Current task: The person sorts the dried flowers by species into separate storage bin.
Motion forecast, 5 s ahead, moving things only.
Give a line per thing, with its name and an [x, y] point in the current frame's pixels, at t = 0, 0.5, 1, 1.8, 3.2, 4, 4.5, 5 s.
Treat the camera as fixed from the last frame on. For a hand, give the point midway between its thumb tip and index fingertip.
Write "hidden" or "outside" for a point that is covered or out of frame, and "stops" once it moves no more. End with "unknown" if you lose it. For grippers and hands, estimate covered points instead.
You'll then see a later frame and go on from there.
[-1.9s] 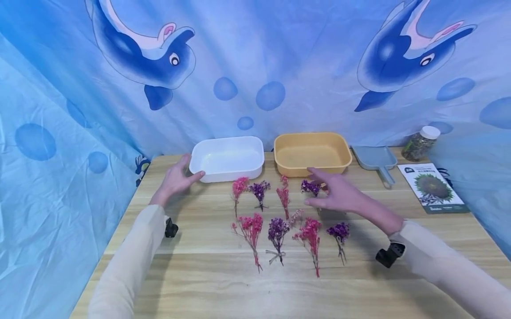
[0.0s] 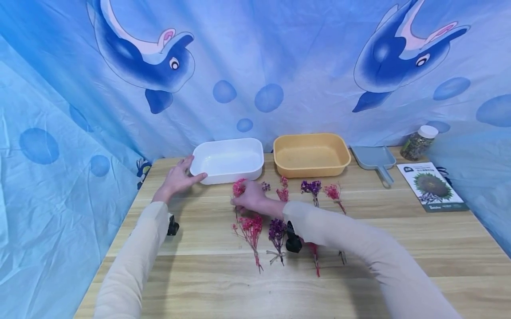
small pink dried flower sprig: [239, 188] [237, 188] [238, 188] [231, 188] [221, 167] [221, 158] [216, 157] [213, 156]
right hand: [230, 195] [228, 200] [231, 204] [224, 197] [219, 177] [226, 164] [223, 161] [221, 158]

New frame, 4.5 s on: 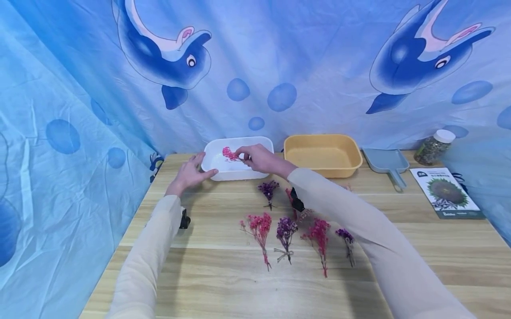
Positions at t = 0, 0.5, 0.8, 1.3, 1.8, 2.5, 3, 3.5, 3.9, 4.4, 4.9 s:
small pink dried flower sprig: [229, 154] [226, 153] [233, 165] stops
slender pink dried flower sprig: [290, 194] [290, 194] [290, 194] [290, 194] [290, 194] [290, 194] [290, 194] [290, 194] [290, 193] [290, 190] [288, 184]
right hand: [234, 158] [233, 156] [233, 155] [241, 154] [258, 159] [289, 183] [291, 195] [288, 197] [286, 199] [287, 195] [282, 186]

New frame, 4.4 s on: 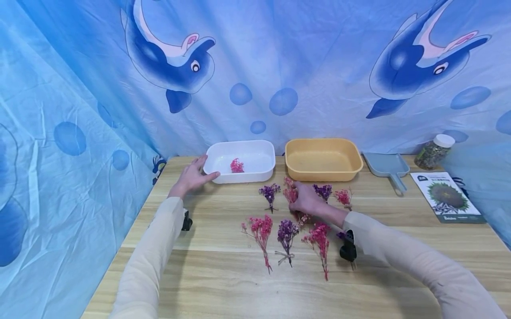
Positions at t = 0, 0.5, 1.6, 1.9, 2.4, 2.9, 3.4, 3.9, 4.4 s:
slender pink dried flower sprig: [291, 191] [289, 186] [278, 167] [270, 160] [252, 156] [245, 155] [239, 157] [240, 169] [240, 169]
right hand: [288, 198] [284, 189] [274, 171] [267, 164] [251, 158] [243, 157] [240, 158] [244, 155] [259, 155]

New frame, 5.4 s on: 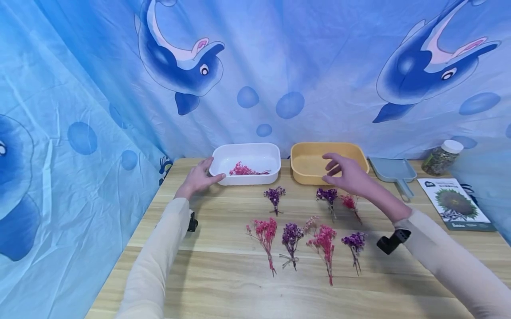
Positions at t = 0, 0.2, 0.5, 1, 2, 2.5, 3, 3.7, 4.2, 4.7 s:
short pink dried flower sprig: [349, 202] [349, 202] [349, 202] [349, 202] [349, 202] [350, 202] [350, 196] [338, 184] [318, 175] [291, 162]
right hand: [320, 168] [336, 176] [355, 188] [357, 204] [350, 203] [352, 203] [353, 196] [342, 185] [320, 175] [291, 161]

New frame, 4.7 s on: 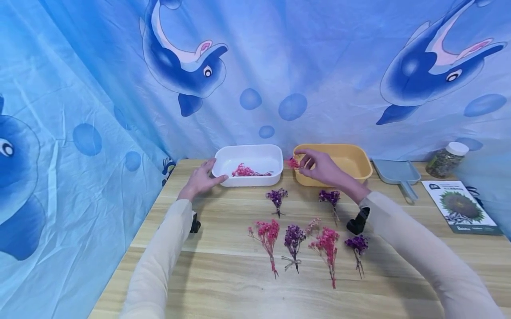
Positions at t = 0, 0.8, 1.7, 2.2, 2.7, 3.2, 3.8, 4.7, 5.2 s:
short pink dried flower sprig: [294, 164] [265, 158] [256, 169] stops
right hand: [294, 163] [264, 156] [254, 160] [263, 157] [272, 172] [270, 208] [267, 232] [262, 239] [263, 237]

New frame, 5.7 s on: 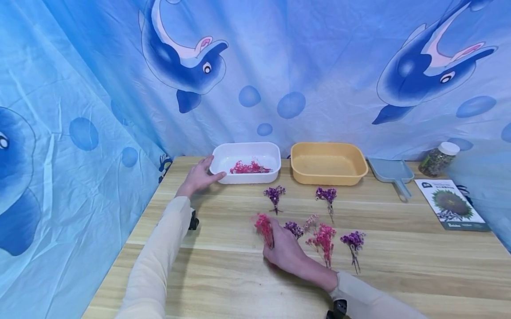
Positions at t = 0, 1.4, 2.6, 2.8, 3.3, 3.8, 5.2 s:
large pink dried flower bunch: [264, 228] [271, 183] [255, 147] [253, 147] [245, 150] [248, 162] [248, 162]
right hand: [263, 234] [272, 188] [257, 151] [254, 150] [248, 151] [248, 154] [303, 178]

